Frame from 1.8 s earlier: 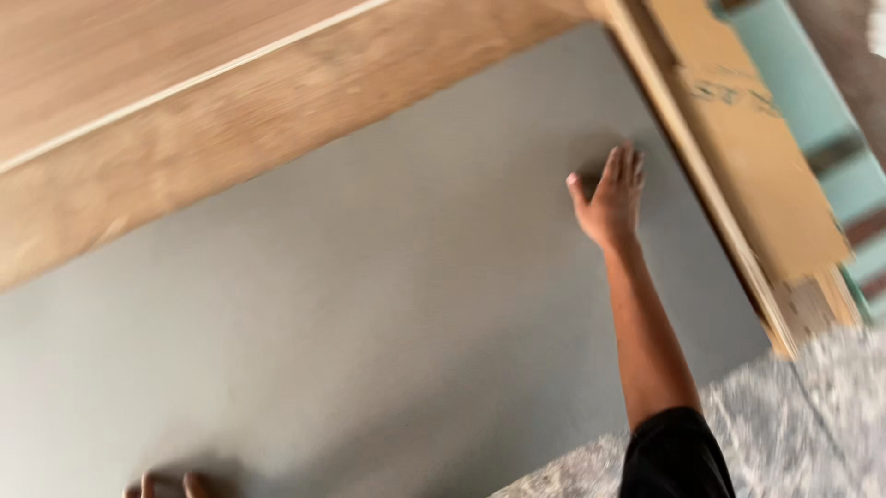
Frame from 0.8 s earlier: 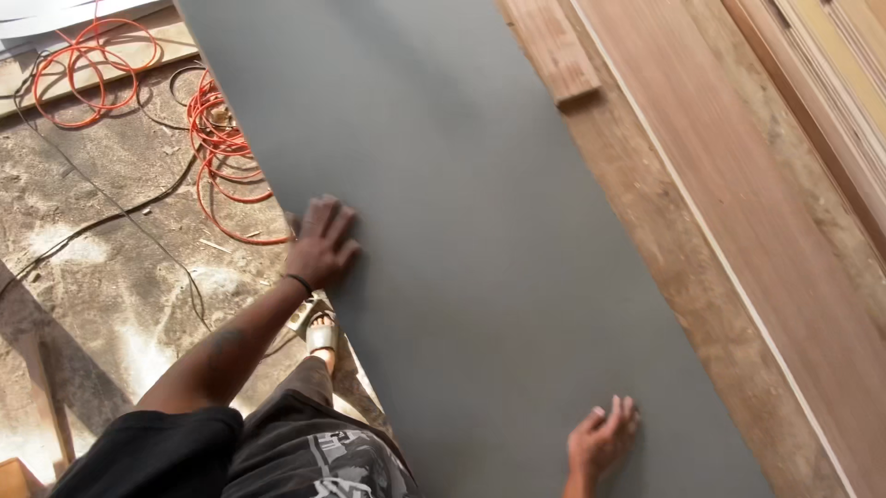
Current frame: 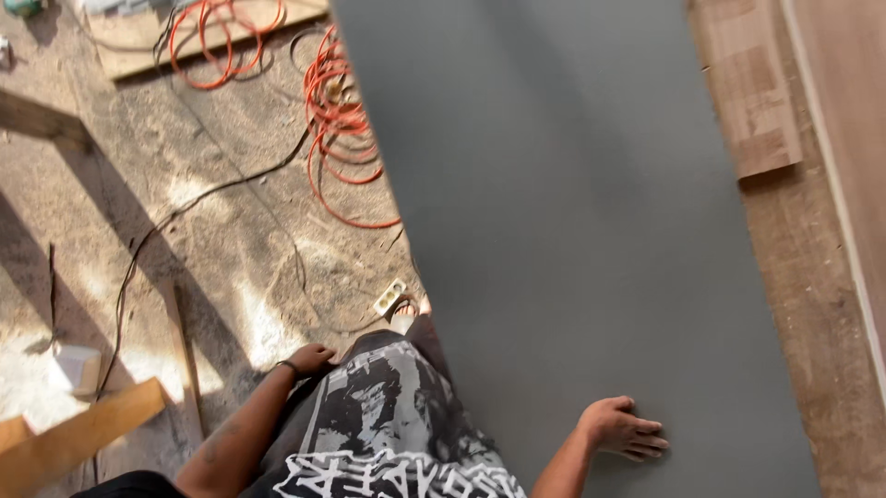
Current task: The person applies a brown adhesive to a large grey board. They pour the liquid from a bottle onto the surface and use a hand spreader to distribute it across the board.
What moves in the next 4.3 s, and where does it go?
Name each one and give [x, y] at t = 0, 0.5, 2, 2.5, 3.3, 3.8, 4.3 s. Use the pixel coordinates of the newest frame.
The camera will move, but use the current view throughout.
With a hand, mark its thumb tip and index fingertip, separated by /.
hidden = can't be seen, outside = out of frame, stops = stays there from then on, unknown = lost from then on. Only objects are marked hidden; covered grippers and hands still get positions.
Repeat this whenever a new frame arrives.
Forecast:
left hand: [340, 348]/[333, 360] [329, 122]/[327, 122] outside outside outside outside outside
right hand: [631, 411]/[658, 428] [644, 381]/[674, 403] outside [398, 83]/[429, 57] [466, 256]/[499, 266] [494, 105]/[468, 125] outside

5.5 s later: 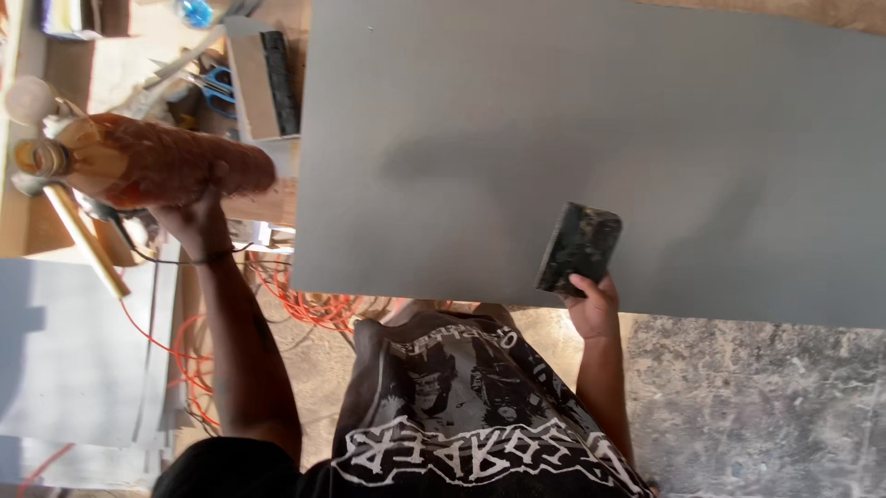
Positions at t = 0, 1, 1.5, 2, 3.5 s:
black hand spreader: [579, 249] [428, 146] outside hidden [317, 245]
plastic bottle of brown adhesive: [150, 162] [189, 177] stops
left hand: [221, 169]/[137, 159] [335, 207]/[291, 215] [336, 203]/[295, 205] [345, 201]/[302, 206] [251, 247]/[253, 247]
right hand: [572, 277]/[582, 251] [440, 133]/[446, 130] [394, 34]/[395, 22] unknown

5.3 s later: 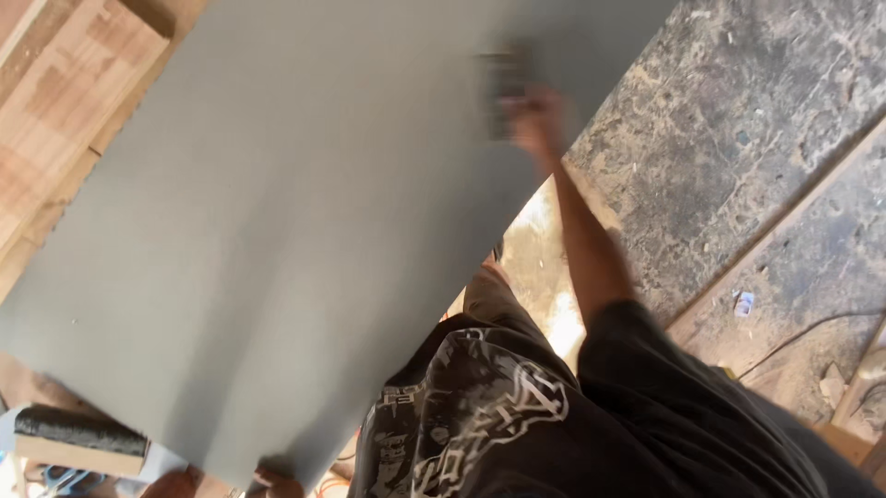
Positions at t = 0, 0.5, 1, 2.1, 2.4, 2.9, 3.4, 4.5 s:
black hand spreader: [508, 91] [673, 36] [634, 31] [381, 218] [408, 242] [501, 232] [551, 275] [599, 230]
plastic bottle of brown adhesive: [173, 486] [173, 486] [173, 486] [173, 486] outside outside [87, 407] [85, 342]
left hand: [314, 441]/[315, 421] [275, 128]/[264, 128] outside outside outside outside [100, 433]/[58, 446] [107, 347]/[43, 364]
right hand: [513, 114]/[520, 107] [688, 44]/[677, 51] [645, 36]/[646, 43] [391, 228]/[399, 211] [418, 258]/[427, 242] [514, 247]/[518, 235] [559, 286]/[564, 272] [608, 238]/[610, 226]

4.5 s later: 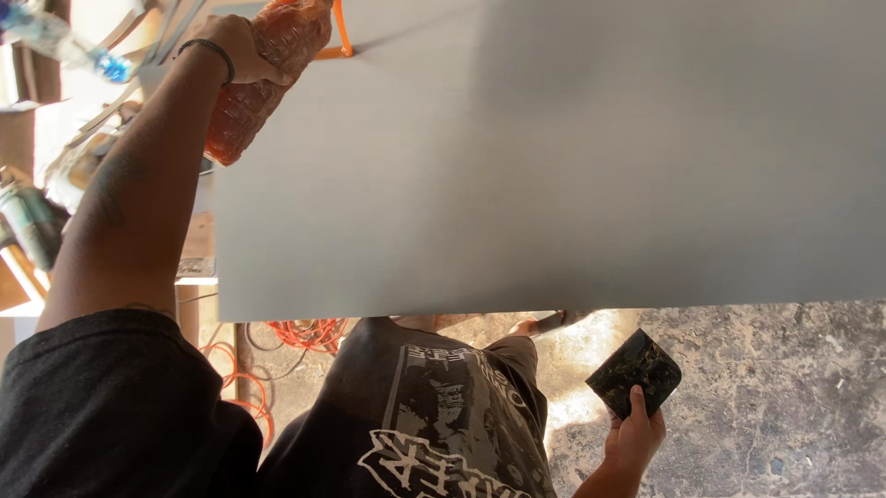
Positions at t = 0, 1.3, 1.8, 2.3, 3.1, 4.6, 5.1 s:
black hand spreader: [633, 375] outside outside outside outside outside outside
plastic bottle of brown adhesive: [270, 72] hidden hidden outside outside hidden outside
right hand: [635, 386]/[643, 382] outside outside outside outside outside unknown

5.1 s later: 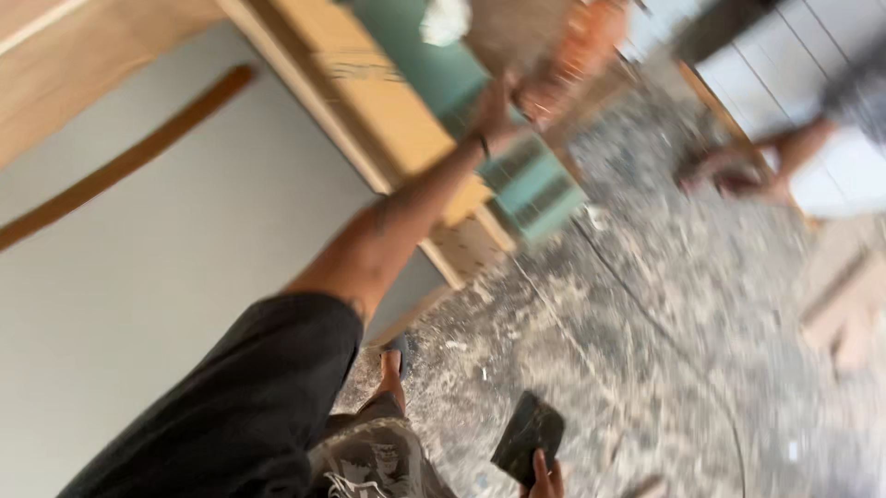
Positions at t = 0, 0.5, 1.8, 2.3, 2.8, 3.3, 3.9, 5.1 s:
black hand spreader: [391, 409] [226, 327] outside outside outside outside outside outside
left hand: [508, 89]/[529, 86] outside outside outside outside outside outside outside

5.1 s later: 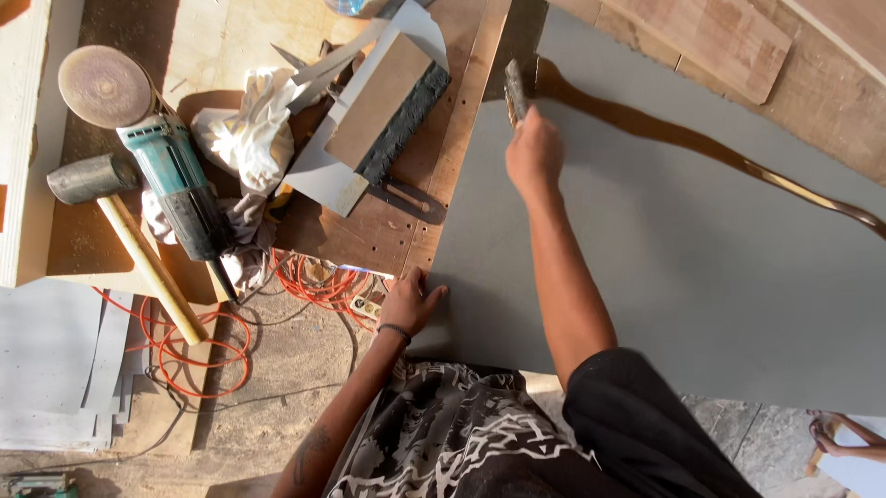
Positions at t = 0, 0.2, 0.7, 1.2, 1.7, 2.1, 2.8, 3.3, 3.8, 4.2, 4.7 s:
black hand spreader: [516, 91] [516, 72] [518, 133] [513, 162] [472, 219] [421, 288] [468, 301] [446, 347] [493, 314] [467, 316] [460, 390]
left hand: [444, 289]/[423, 286] [443, 289]/[423, 287] [443, 291]/[419, 294] [425, 327]/[402, 329] [414, 324]/[394, 331] [412, 320]/[393, 332] [330, 422]/[321, 421] [305, 404]/[306, 402] [408, 334]/[408, 339] [405, 336]/[409, 345] [369, 348]/[375, 345]
right hand: [532, 116]/[532, 111] [513, 115]/[514, 109] [526, 158]/[528, 144] [525, 190]/[521, 179] [489, 241]/[482, 237] [430, 297]/[421, 286] [488, 322]/[480, 305] [462, 365]/[467, 371] [512, 332]/[507, 314] [496, 326]/[479, 310] [487, 397]/[473, 384]

